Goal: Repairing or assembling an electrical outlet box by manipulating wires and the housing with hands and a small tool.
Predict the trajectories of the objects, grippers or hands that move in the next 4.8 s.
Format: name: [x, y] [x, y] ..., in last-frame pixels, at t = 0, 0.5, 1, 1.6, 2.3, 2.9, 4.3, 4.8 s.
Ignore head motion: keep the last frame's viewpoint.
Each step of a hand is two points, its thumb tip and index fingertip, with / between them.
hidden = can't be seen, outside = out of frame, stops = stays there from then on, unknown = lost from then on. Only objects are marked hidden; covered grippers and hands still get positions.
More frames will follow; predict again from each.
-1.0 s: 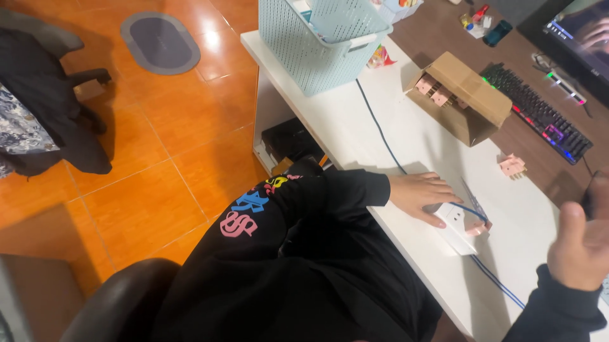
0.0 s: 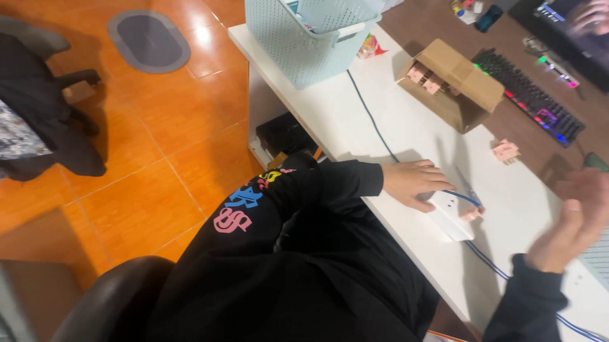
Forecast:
left hand: [435, 210]/[457, 192] [435, 208]/[457, 191] [434, 208]/[456, 190] [452, 206]/[471, 166] [435, 217]/[458, 192] [443, 215]/[457, 193] [442, 217]/[461, 194] [439, 216]/[454, 194]
right hand: [566, 203]/[593, 181] [466, 217]/[478, 192] [451, 216]/[471, 193] [558, 207]/[587, 189] [449, 218]/[466, 196] [450, 217]/[462, 215] [454, 217]/[478, 187] [522, 215]/[554, 191]

